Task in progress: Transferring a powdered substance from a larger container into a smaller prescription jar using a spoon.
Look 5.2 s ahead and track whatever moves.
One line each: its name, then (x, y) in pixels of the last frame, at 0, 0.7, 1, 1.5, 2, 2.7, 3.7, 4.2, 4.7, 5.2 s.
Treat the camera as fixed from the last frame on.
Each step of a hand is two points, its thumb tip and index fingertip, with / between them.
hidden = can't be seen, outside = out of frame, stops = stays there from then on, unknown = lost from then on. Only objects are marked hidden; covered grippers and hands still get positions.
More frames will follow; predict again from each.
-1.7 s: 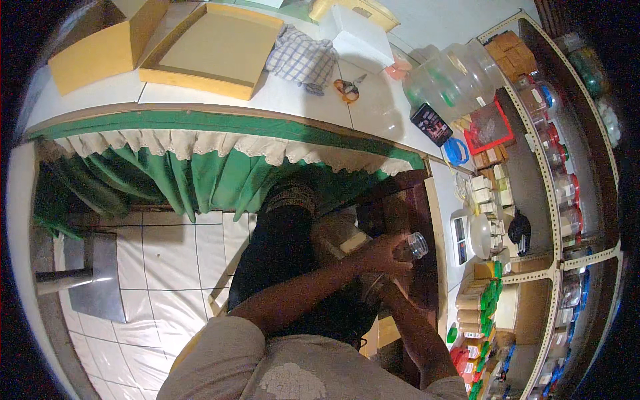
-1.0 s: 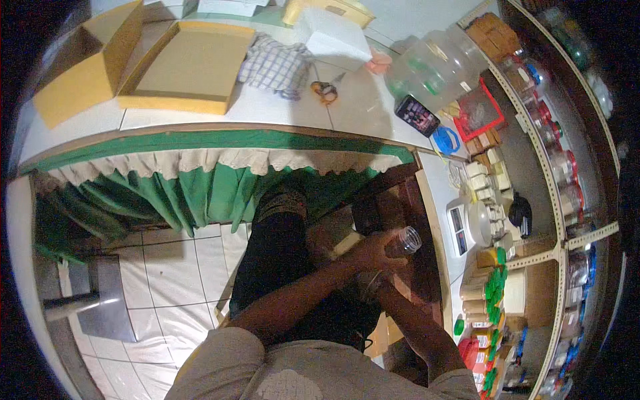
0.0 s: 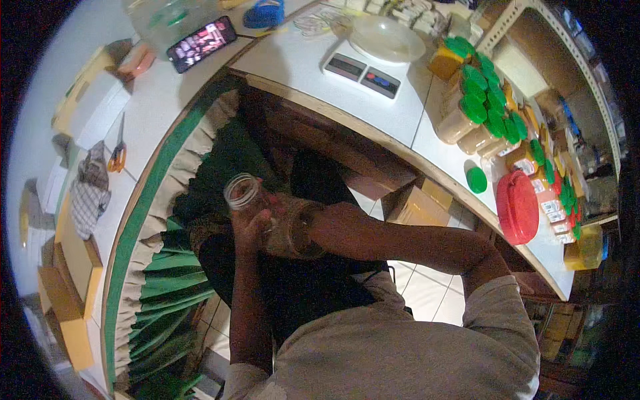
small clear plastic jar: (247, 200) (231, 200) (231, 199) (230, 199) (232, 200) (232, 206) (228, 206) (233, 213) (249, 224) (252, 225)
large clear powder container: (290, 226) (280, 230) (275, 230) (287, 231) (281, 232) (283, 231) (277, 235) (282, 237) (284, 243) (286, 256)
metal spoon: hidden hidden hidden (313, 224) hidden hidden (304, 240) (302, 224) (299, 193) (246, 226)
left hand: (269, 212)/(254, 182) (243, 207)/(241, 181) (236, 211)/(236, 181) (241, 211)/(241, 182) (244, 211)/(245, 184) (240, 216)/(237, 192) (242, 214)/(233, 191) (255, 225)/(241, 200) (272, 238)/(248, 205) (280, 243)/(258, 202)
right hand: (320, 237)/(320, 232) (283, 245)/(275, 233) (267, 224)/(261, 213) (330, 244)/(331, 239) (306, 242)/(301, 233) (278, 234)/(270, 220) (313, 241)/(304, 238) (327, 215)/(320, 214) (346, 174)/(329, 178) (280, 237)/(271, 223)

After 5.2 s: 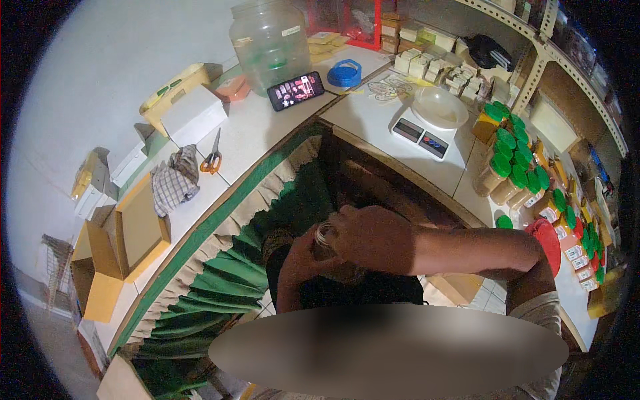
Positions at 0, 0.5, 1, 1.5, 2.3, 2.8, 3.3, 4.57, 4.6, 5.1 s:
small clear plastic jar: (323, 242) (301, 248) (278, 246) (272, 248) (292, 249) (289, 246) (292, 245) (288, 251) (289, 249) (294, 251)
large clear powder container: (345, 271) (341, 257) (332, 257) (322, 239) (342, 250) stops
metal spoon: (326, 235) (355, 227) hidden hidden (354, 250) hidden hidden (357, 256) stops
left hand: (343, 260)/(331, 225) (316, 267)/(309, 241) (296, 263)/(289, 240) (287, 261)/(282, 238) (305, 262)/(298, 239) (302, 264)/(295, 237) (305, 263)/(299, 235) (304, 268)/(297, 240) (305, 268)/(297, 240) (310, 268)/(300, 240)
right hand: (350, 248)/(345, 237) (394, 227)/(393, 222) (335, 242)/(339, 238) (335, 223)/(338, 219) (371, 265)/(374, 261) (331, 245)/(336, 242) (332, 248)/(339, 245) (377, 251)/(383, 252) stops

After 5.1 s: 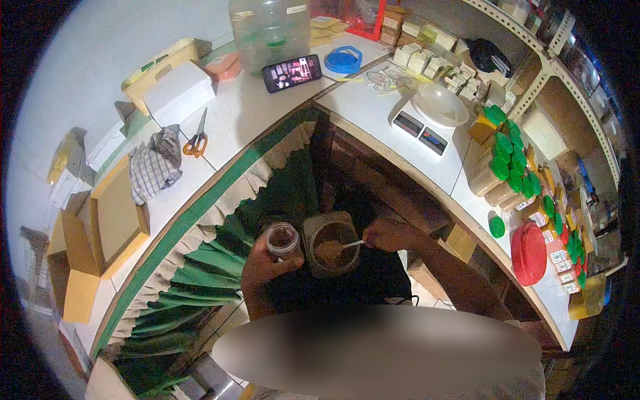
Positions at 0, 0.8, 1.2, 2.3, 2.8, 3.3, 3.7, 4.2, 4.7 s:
small clear plastic jar: (283, 244) (304, 251) (313, 249) (329, 238) (284, 235) (268, 236) (275, 237) (276, 238) (294, 236)
metal spoon: (344, 246) (362, 230) (362, 232) (333, 232) (355, 229) hidden hidden hidden (344, 239)
left hand: (301, 263)/(289, 232) (327, 265)/(310, 234) (327, 259)/(313, 233) (337, 251)/(325, 220) (309, 247)/(290, 218) (293, 249)/(273, 220) (300, 250)/(281, 223) (302, 251)/(283, 221) (316, 250)/(300, 225)
right hand: (366, 242)/(370, 245) (394, 225)/(392, 227) (390, 224)/(395, 231) (351, 240)/(349, 231) (390, 238)/(386, 231) (315, 239)/(312, 232) (328, 242)/(324, 237) (336, 246)/(332, 243) (362, 231)/(368, 235)

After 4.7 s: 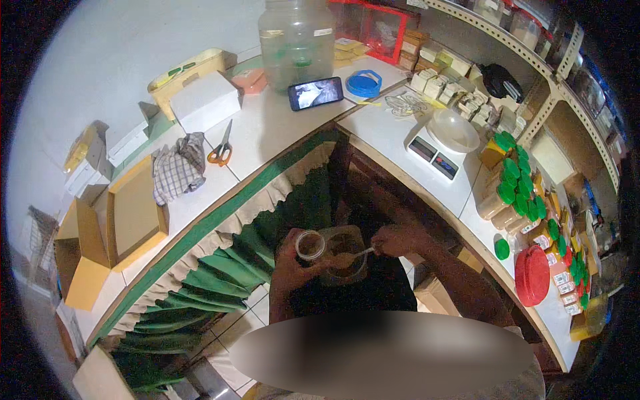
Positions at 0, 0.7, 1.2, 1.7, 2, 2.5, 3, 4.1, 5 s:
small clear plastic jar: (310, 248) (320, 243) (311, 246) (331, 249) (349, 246) (342, 249) (296, 235) (293, 242) (300, 245)
metal spoon: (356, 255) (364, 257) (369, 245) (370, 228) (368, 230) (346, 243) (347, 253) hidden (351, 256)
left hand: (330, 264)/(316, 239) (340, 256)/(323, 232) (329, 257)/(313, 233) (344, 265)/(330, 232) (354, 262)/(345, 230) (356, 262)/(341, 233) (315, 255)/(295, 229) (311, 259)/(290, 231) (319, 262)/(301, 234)
right hand: (375, 249)/(379, 253) (383, 250)/(391, 255) (397, 234)/(401, 240) (401, 216)/(408, 223) (391, 218)/(396, 221) (367, 251)/(366, 243) (371, 257)/(364, 248) (338, 263)/(332, 256) (372, 252)/(370, 255)

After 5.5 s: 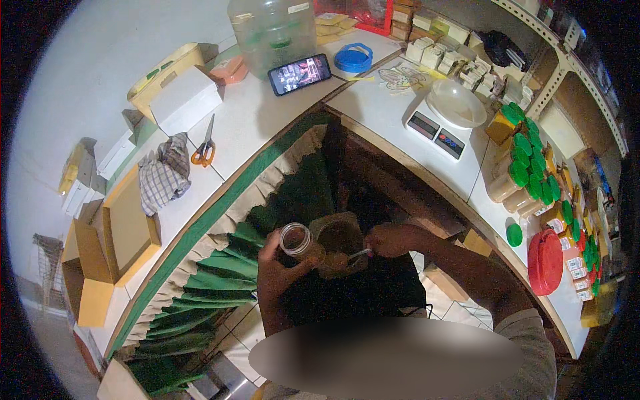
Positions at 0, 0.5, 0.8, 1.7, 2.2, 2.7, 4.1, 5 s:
small clear plastic jar: (297, 243) (292, 239) (301, 237) (329, 236) (311, 231) (279, 237) (287, 238) (294, 239)
metal spoon: (349, 257) (360, 241) (367, 219) (347, 212) (332, 206) hidden hidden (350, 245)
left hand: (316, 260)/(296, 233) (316, 252)/(295, 229) (319, 249)/(301, 224) (348, 251)/(333, 220) (331, 245)/(309, 217) (298, 251)/(278, 225) (307, 257)/(286, 225) (314, 254)/(296, 225)
right hand: (369, 251)/(371, 251) (386, 229)/(386, 236) (402, 208)/(400, 216) (356, 235)/(359, 227) (380, 214)/(383, 203) (338, 260)/(335, 252) (333, 244)/(326, 242) (371, 234)/(368, 231)

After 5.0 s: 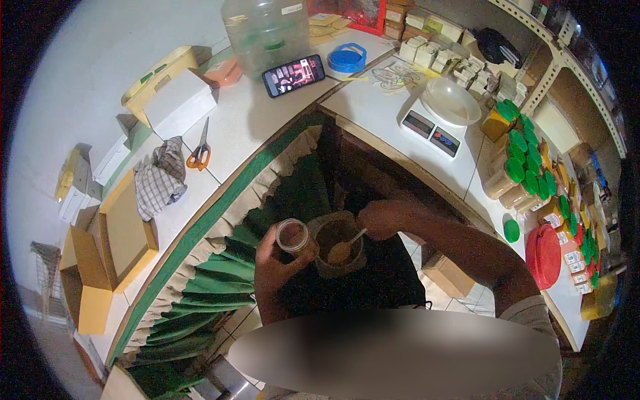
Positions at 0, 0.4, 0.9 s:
metal spoon: (349, 244) (351, 245) (355, 226)
right hand: (370, 233)/(367, 230) (375, 234)/(374, 233) (383, 214)/(377, 214)

